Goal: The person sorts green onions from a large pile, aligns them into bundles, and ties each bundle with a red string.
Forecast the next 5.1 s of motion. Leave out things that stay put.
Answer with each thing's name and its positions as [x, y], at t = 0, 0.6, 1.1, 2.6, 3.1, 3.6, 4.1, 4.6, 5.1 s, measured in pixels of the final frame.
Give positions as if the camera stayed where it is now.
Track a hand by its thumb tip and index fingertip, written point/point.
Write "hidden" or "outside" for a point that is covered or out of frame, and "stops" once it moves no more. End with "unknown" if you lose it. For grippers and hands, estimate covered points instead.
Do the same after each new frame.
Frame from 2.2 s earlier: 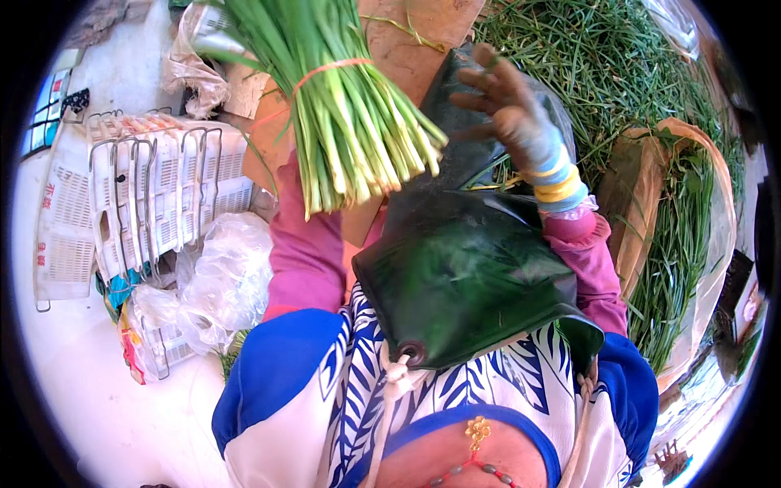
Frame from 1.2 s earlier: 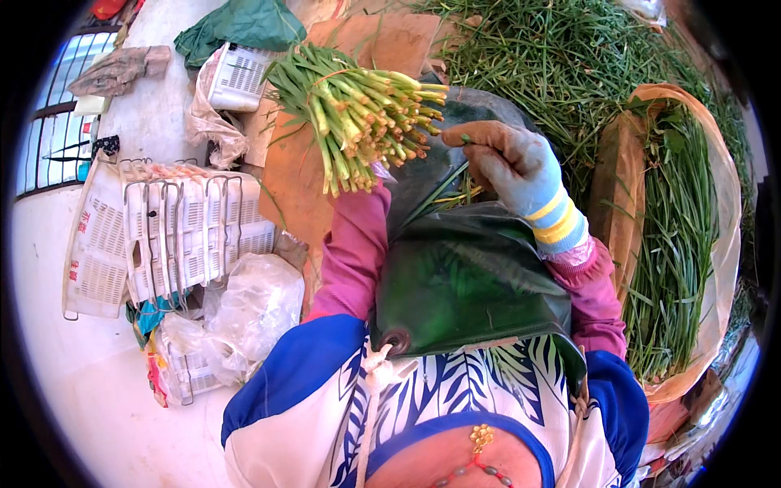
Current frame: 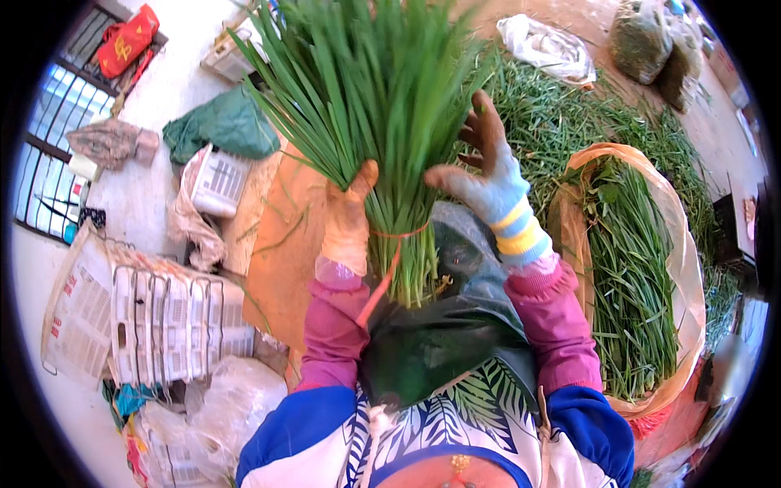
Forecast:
tied bundle of green onions: [384, 140] [337, 144] [422, 186] outside outside outside outside hidden hidden
red string: hidden hidden hidden hidden hidden hidden hidden [577, 353] [502, 238]
left hand: [371, 164]/[360, 144] [314, 184]/[304, 164] [372, 134]/[399, 141] [556, 162]/[549, 179] [566, 216]/[567, 215] [484, 188]/[493, 176] [451, 183]/[457, 171] [538, 328]/[543, 311] [422, 206]/[437, 214]
right hand: [429, 181]/[482, 102] [457, 133]/[461, 117] [468, 226]/[447, 169] [562, 484]/outside [499, 418]/[503, 416] [480, 404]/[476, 406] [499, 394]/[508, 394] [531, 381]/[542, 360] [538, 261]/[529, 237]

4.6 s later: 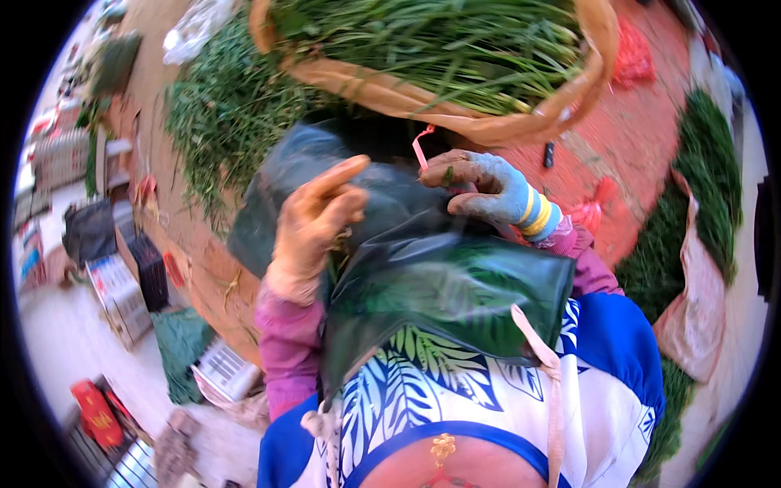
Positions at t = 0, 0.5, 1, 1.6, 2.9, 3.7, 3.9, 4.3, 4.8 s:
red string: [420, 149] [255, 198] [269, 231] [194, 347] [192, 354] [257, 349] [261, 338] stops
left hand: [359, 193]/[360, 168] [221, 258]/[236, 243] [273, 223]/[297, 213] [221, 318]/[227, 309] [217, 351]/[216, 333] [279, 357]/[276, 363] [283, 324]/[264, 320] [284, 331]/[273, 329] [231, 275]/[212, 268]
right hand: [452, 211]/[432, 185] [280, 169]/[263, 165] [282, 184]/[274, 184] [297, 129]/[286, 123] [306, 119]/[302, 114] [305, 123]/[295, 122] [288, 138]/[282, 139] [385, 124]/[344, 76] [550, 26]/outside

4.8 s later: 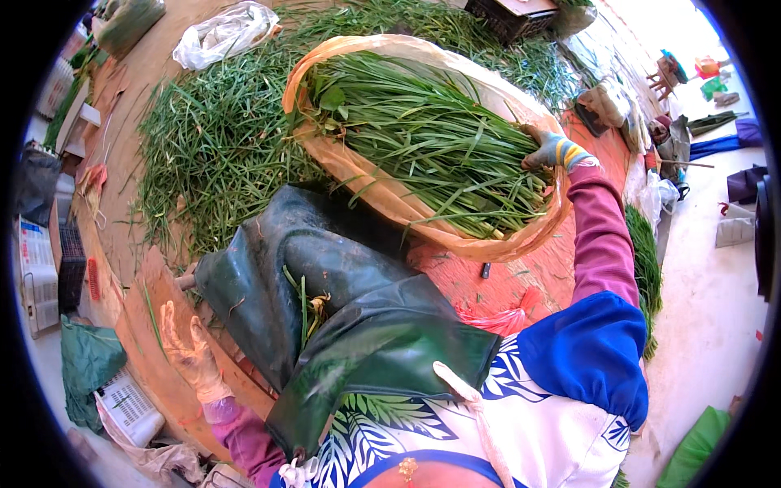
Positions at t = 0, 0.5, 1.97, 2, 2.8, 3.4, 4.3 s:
loose bunch of green onions: [470, 140] [462, 140] [423, 148] [420, 146] [399, 187] [229, 213] [90, 298]
left hand: [193, 321]/[173, 307] [206, 315]/[191, 300] [463, 170]/[484, 180] [461, 171]/[482, 183] [410, 209]/[433, 218] [260, 300]/[286, 233] [152, 332]/[115, 302]
right hand: [525, 166]/[520, 132] [522, 173]/[518, 139] [473, 220]/[476, 174] [470, 222]/[475, 175] [430, 243]/[441, 269] [395, 265]/[380, 255] [111, 336]/[91, 298]

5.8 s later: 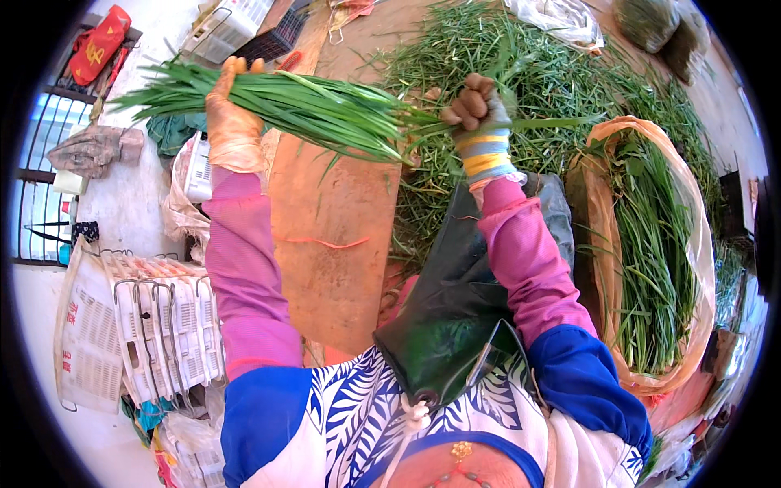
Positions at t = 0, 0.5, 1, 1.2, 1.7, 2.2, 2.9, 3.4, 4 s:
loose bunch of green onions: [287, 104] [271, 104] [253, 116] [265, 117] [274, 133] [266, 139] [238, 178] [243, 179] [248, 187]
left hand: [230, 66]/[236, 61] [195, 68]/[204, 60] [173, 83]/[185, 69] [208, 69]/[214, 55] [245, 86]/[246, 71] [187, 110]/[195, 99] [119, 156]/[127, 136] [154, 132]/[165, 115] [140, 148]/[150, 128]
right hand: [494, 78]/[475, 78] [412, 128]/[444, 49] [470, 102]/[465, 98] [376, 141]/[376, 113] [423, 119]/[427, 89] [503, 96]/[484, 94] [451, 156]/[447, 146] [366, 201]/[367, 175] [384, 217]/[381, 199]

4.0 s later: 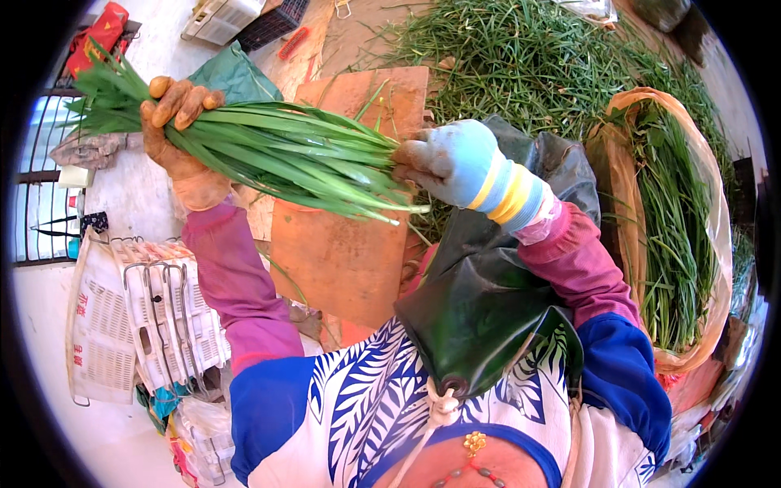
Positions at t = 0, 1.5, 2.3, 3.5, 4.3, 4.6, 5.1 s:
loose bunch of green onions: [262, 144] [271, 117] [356, 130] [363, 97] [354, 100] [345, 115] [361, 128]
left hand: [144, 113]/[155, 91] [159, 120]/[172, 110] [262, 122]/[269, 112] [286, 140]/[291, 127] [291, 145]/[303, 126] [296, 142]/[314, 123] [285, 142]/[321, 119]
right hand: [408, 176]/[406, 157] [442, 94]/[430, 106] [522, 78]/[508, 80] [459, 74]/[454, 68] [437, 100]/[449, 35] [438, 195]/[398, 164] [478, 96]/[468, 64]

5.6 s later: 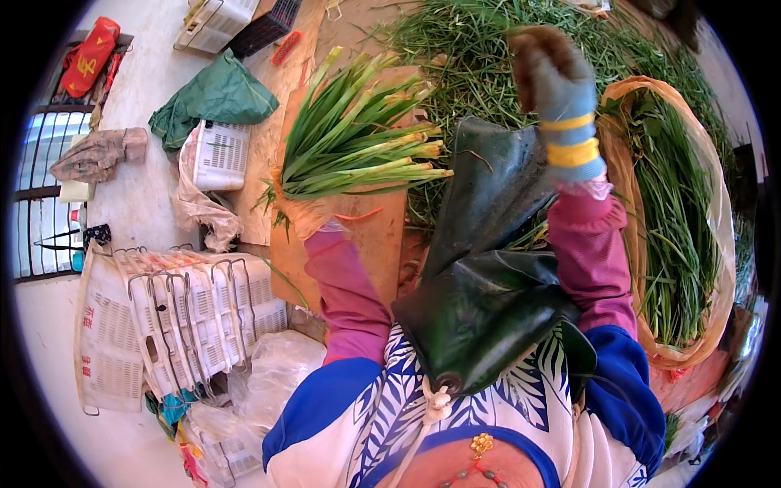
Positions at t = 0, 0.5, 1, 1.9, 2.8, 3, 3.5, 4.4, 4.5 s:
loose bunch of green onions: [342, 140] [351, 156] [325, 156] [332, 163] [339, 160] [334, 169] [339, 185] [329, 205] [328, 208]
left hand: [272, 168]/[309, 144] [281, 157]/[291, 156] [255, 189]/[274, 168] [251, 179]/[272, 162] [257, 181]/[285, 158] [258, 184]/[287, 162] [244, 187]/[253, 180] [227, 195]/[234, 201] [228, 196]/[233, 198]
right hand: [512, 52]/[506, 40] [405, 148]/[413, 132] [510, 85]/[515, 55] [445, 109]/[442, 119] [510, 72]/[492, 78] [528, 53]/[513, 56] [421, 128]/[408, 111] [421, 148]/[416, 138] [424, 145]/[416, 146]

